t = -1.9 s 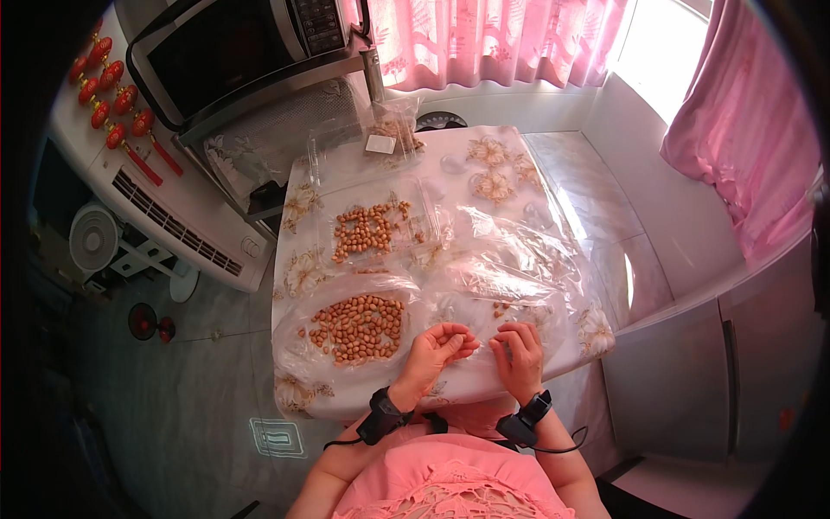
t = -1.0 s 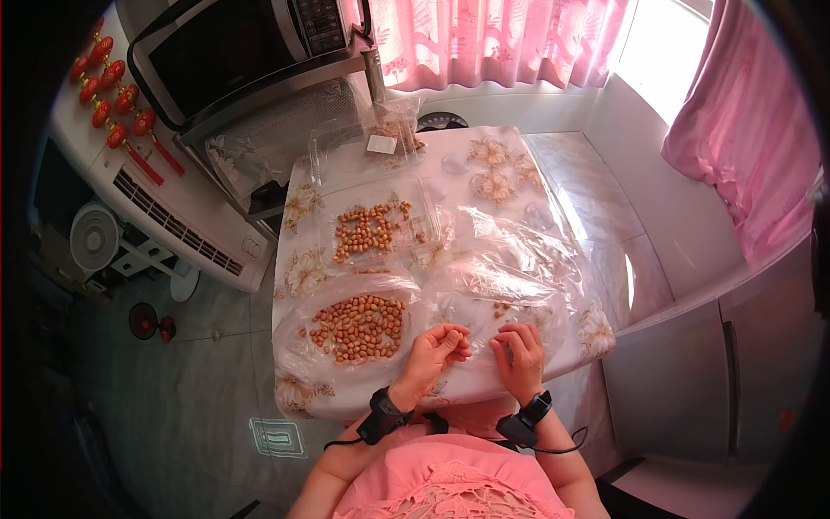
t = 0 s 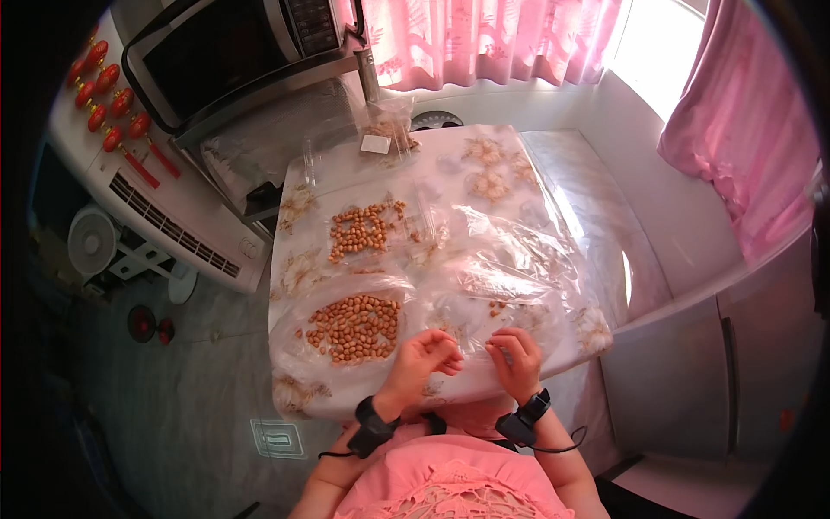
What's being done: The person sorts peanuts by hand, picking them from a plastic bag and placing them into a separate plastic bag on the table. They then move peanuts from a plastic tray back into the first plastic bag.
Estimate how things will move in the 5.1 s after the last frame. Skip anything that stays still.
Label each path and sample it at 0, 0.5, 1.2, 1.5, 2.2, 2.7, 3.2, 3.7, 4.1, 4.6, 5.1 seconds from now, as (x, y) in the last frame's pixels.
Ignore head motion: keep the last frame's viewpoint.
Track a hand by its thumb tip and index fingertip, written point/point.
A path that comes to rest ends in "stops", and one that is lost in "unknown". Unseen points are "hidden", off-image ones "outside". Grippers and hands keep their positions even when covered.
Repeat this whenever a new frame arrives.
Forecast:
peanut kernel: (453, 341) (452, 340) (486, 345) (485, 344) (487, 347) (376, 330) hidden hidden hidden hidden hidden
peanut kernel: hidden hidden (443, 329) (443, 329) (443, 329) (443, 329) (443, 329) (445, 329) (469, 340) (477, 345) (479, 346)
left hand: (450, 343)/(456, 343) (439, 331)/(452, 342) (479, 345)/(488, 344) (479, 346)/(487, 344) (480, 349)/(482, 342) (371, 328)/(372, 324) (434, 337)/(437, 330) (444, 330)/(442, 324) (466, 331)/(475, 347) (476, 339)/(476, 355) (474, 341)/(477, 354)

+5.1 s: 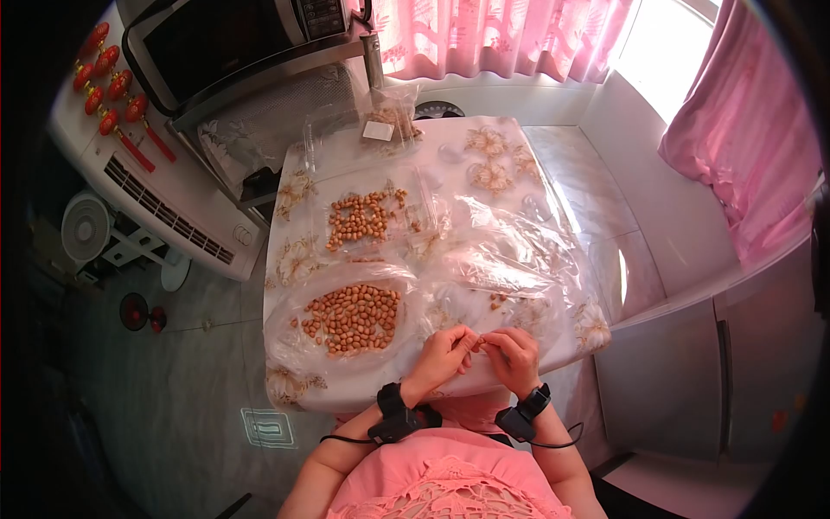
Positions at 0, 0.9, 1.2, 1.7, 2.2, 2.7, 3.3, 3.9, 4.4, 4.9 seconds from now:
peanut kernel: (479, 339) (480, 340) (480, 340) (480, 340) (480, 339) (384, 320) hidden hidden hidden hidden

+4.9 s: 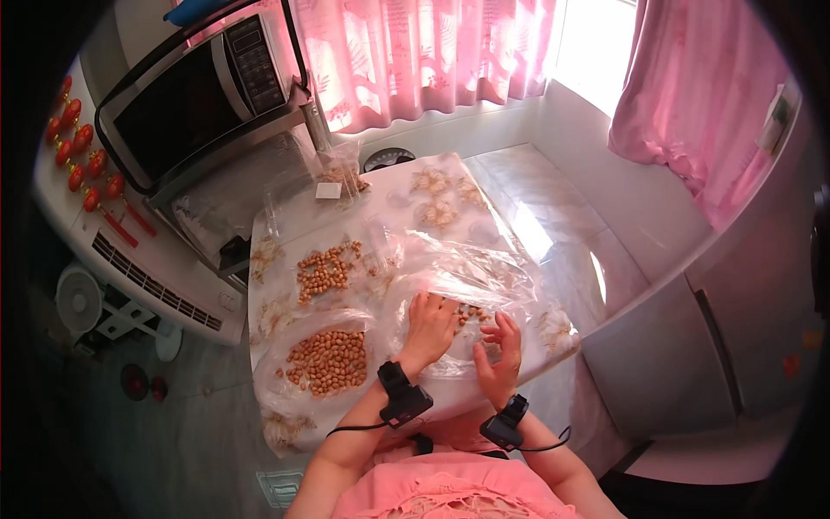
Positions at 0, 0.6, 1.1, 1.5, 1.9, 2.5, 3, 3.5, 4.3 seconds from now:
left hand: (455, 318)/(458, 303) (457, 322)/(461, 312) (445, 343)/(454, 325) (428, 345)/(429, 328) (422, 353)/(422, 336) (430, 354)/(424, 345) (426, 356)/(427, 345) (425, 357)/(425, 347) (406, 357)/(407, 361)
right hand: (478, 346)/(500, 312) (480, 345)/(495, 316) (480, 346)/(491, 322) (468, 350)/(469, 334) (465, 351)/(464, 339) (464, 351)/(463, 345) stops

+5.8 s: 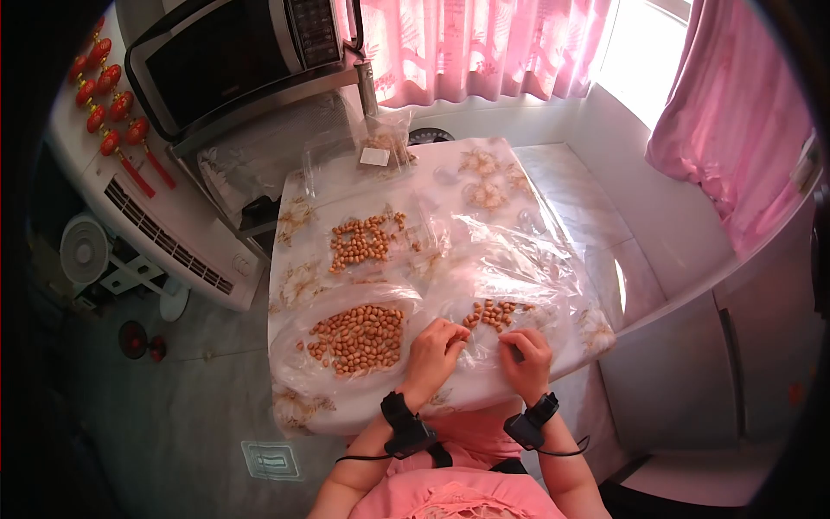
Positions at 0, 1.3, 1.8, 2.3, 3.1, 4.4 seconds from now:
peanut kernel: (466, 340) (460, 334) (459, 336) (456, 335) (487, 338) (489, 343)
left hand: (461, 342)/(465, 332) (458, 331)/(454, 334) (455, 338)/(454, 331) (452, 336)/(454, 329) (487, 339)/(480, 338) (485, 345)/(482, 344)

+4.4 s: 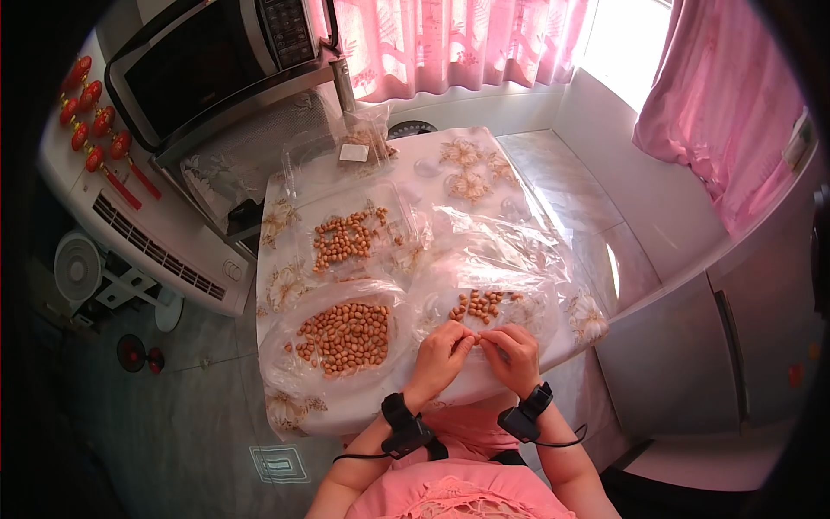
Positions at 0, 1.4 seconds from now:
peanut kernel: (476, 336) (386, 351)
left hand: (472, 338)/(470, 337) (380, 352)/(400, 361)

